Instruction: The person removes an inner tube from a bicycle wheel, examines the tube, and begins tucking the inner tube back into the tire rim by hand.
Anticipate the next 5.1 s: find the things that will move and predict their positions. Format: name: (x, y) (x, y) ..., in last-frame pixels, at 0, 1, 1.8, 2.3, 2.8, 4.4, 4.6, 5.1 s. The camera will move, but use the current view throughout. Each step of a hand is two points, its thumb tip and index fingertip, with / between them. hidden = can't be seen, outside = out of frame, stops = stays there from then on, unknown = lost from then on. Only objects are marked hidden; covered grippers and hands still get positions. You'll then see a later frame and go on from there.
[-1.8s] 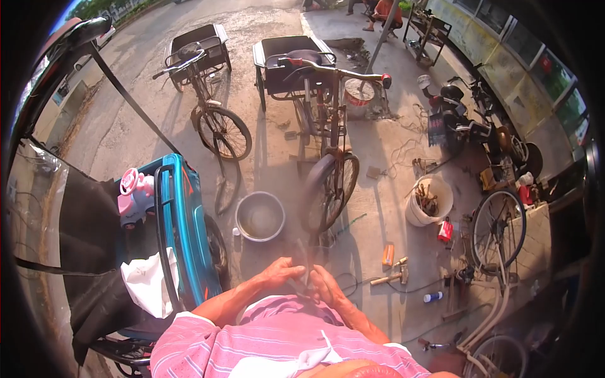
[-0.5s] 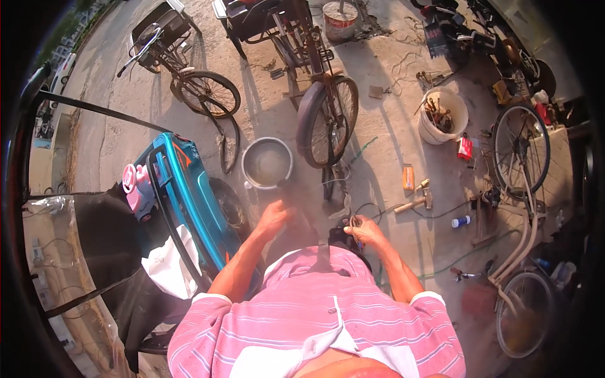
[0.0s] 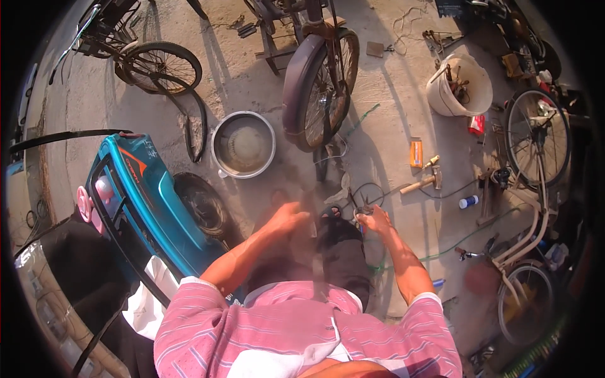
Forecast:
black inner tube: (326, 132) (326, 132) (326, 132) (326, 132) (326, 132) (326, 132) (331, 153) (338, 179)
rusty spoked wheel with tire: (323, 90) (323, 90) (330, 91) (353, 90) (356, 87) (338, 85) stops
short dark rubber strip: (310, 225) (306, 140) (301, 122) (299, 129) (306, 136) hidden hidden hidden
metal scissors: (359, 207) (368, 162) stops
left hand: (308, 215)/(309, 216) (303, 142)/(304, 138) (298, 127)/(298, 126) (297, 134)/(297, 133) (302, 140)/(300, 138) (318, 130)/(318, 123) (329, 142)/(329, 128) (335, 153)/(344, 152)
right hand: (360, 216)/(367, 214) (362, 117)/(368, 116) (381, 90)/(394, 85) (340, 151)/(347, 145) (348, 146)/(350, 147) (348, 143)/(351, 139) (348, 144)/(350, 141) (346, 150)/(346, 145)

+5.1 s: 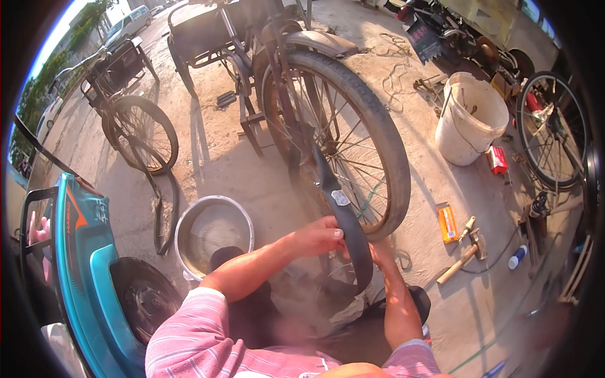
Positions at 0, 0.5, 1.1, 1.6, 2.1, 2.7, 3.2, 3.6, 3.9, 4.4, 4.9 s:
black inner tube: (346, 215) (344, 207) (340, 211) (355, 207) (356, 192) (294, 131) (278, 148) (293, 149) (290, 151) (308, 148) (299, 145)
rusty spoked wheel with tire: (337, 146) (333, 149) (282, 144) stops
left hand: (341, 232)/(356, 230) (349, 226)/(353, 227) (310, 175)/(312, 175) (294, 157)/(288, 153) (290, 163)/(286, 161) (255, 191)/(251, 194) (229, 194)/(226, 197) (261, 210)/(252, 213) (257, 206)/(250, 216) (270, 207)/(266, 218) (299, 184)/(289, 188)
right hand: (358, 241)/(358, 233) (349, 244)/(347, 243) (377, 244)/(363, 244) (391, 253)/(385, 245) (399, 248)/(402, 239) (415, 89)/(421, 83) (398, 116)/(403, 102) (389, 127)/(394, 119) (394, 155)/(394, 142) (450, 201)/(447, 200) (452, 149)/(449, 155)

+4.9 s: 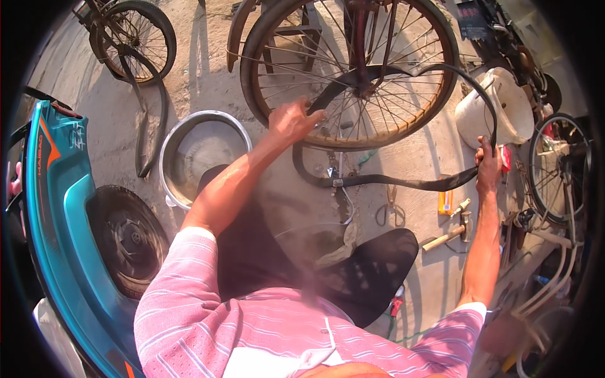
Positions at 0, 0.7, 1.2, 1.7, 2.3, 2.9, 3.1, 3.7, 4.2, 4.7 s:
black inner tube: (364, 75) (385, 68) (386, 70) (369, 64) (386, 64) (390, 64) (388, 69) (409, 92) (404, 102) (392, 115)
rusty spoked wheel with tire: (352, 68) (352, 68) (352, 68) (352, 68) (355, 73) (368, 84) (369, 84) (369, 91) (372, 90) (377, 88)
left hand: (321, 113)/(305, 114) (294, 105)/(282, 113) (301, 94)/(299, 98) (262, 91)/(257, 97) (326, 73)/(318, 65) (256, 18)/(246, 21) (262, 39)/(253, 37) (319, 170)/(321, 158) (342, 167)/(346, 157) (339, 154)/(346, 144)
right hand: (486, 136)/(479, 139) (496, 86)/(500, 90) (504, 97)/(504, 101) (476, 91)/(479, 94) (447, 105)/(451, 97) (452, 127)/(466, 116) (449, 132)/(461, 126) (437, 162)/(438, 158) (432, 164)/(429, 165) (406, 174)/(404, 179)

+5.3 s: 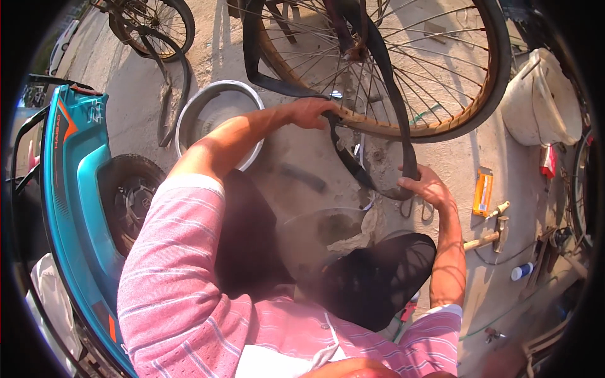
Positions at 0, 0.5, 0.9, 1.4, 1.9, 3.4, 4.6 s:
black inner tube: (389, 80) (414, 93) (405, 115) (392, 106) (404, 115) (364, 99) (360, 104)
rusty spoked wheel with tire: (373, 40) (396, 48) (416, 72) (416, 52) (441, 56) (443, 62) (426, 59)
left hand: (322, 127)/(338, 111) (332, 127)/(343, 116) (337, 114)/(338, 107) (343, 92)/(354, 104) (352, 87)/(374, 93) (355, 92)/(363, 103) (338, 118)/(340, 110)
right hand: (400, 182)/(401, 171) (437, 141)/(439, 126) (406, 177)/(421, 163) (384, 190)/(403, 166) (418, 165)/(421, 150) (378, 125)/(387, 111) (337, 148)/(341, 142)

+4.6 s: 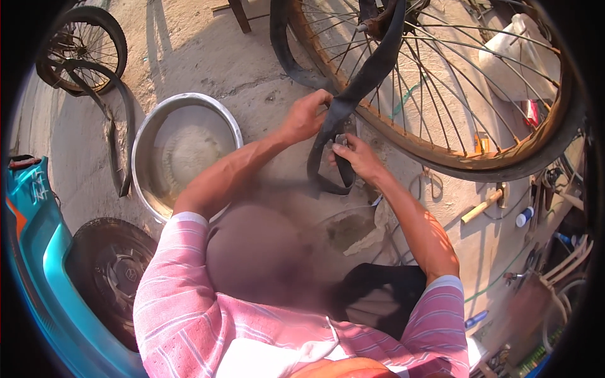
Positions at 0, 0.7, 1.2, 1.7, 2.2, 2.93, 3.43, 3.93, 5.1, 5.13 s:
black inner tube: (357, 90) (356, 80) (350, 71) (347, 72) (343, 73) (343, 74) (350, 80) (345, 73) (347, 74) (350, 74)
rusty spoked wheel with tire: (411, 28) (410, 32) (398, 30) (398, 30) (395, 25) (395, 26) (398, 26) (407, 38) (413, 31) (413, 31)
left hand: (330, 111)/(331, 101) (330, 95)/(337, 86) (324, 101)/(331, 96) (331, 106)/(328, 95) (330, 109)/(338, 105) (324, 109)/(335, 100) (331, 119)/(347, 108) (339, 129)/(348, 118) (338, 140)/(352, 125) (339, 141)/(353, 125)
right hand: (335, 147)/(334, 137) (362, 124)/(359, 113) (367, 122)/(367, 114) (368, 132)/(366, 125) (362, 139)/(361, 136) (366, 141)/(366, 140) (368, 139)/(369, 138) (356, 146)/(360, 132) (366, 85)/(362, 92) (367, 85)/(363, 92)

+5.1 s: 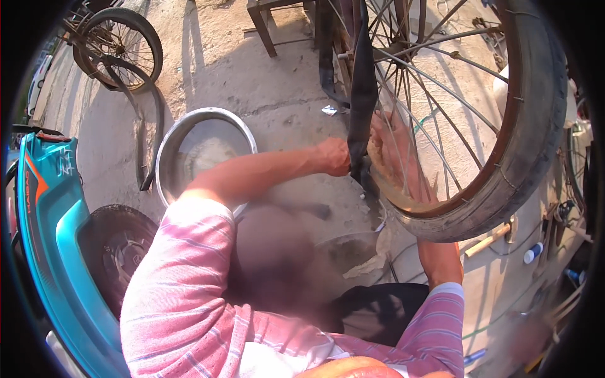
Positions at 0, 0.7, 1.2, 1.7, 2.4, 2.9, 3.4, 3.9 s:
left hand: (349, 167)/(363, 153) (349, 163)/(362, 148) (348, 159)/(360, 149) (355, 166)/(363, 153) (372, 108)/(370, 93) (382, 99)/(378, 98) stops
right hand: (372, 115)/(369, 121) (375, 117)/(372, 124) (373, 118)/(372, 122) (376, 117)/(374, 123) (414, 117)/(392, 117) (366, 143)/(356, 148) (364, 146)/(361, 148) (373, 145)/(362, 147)

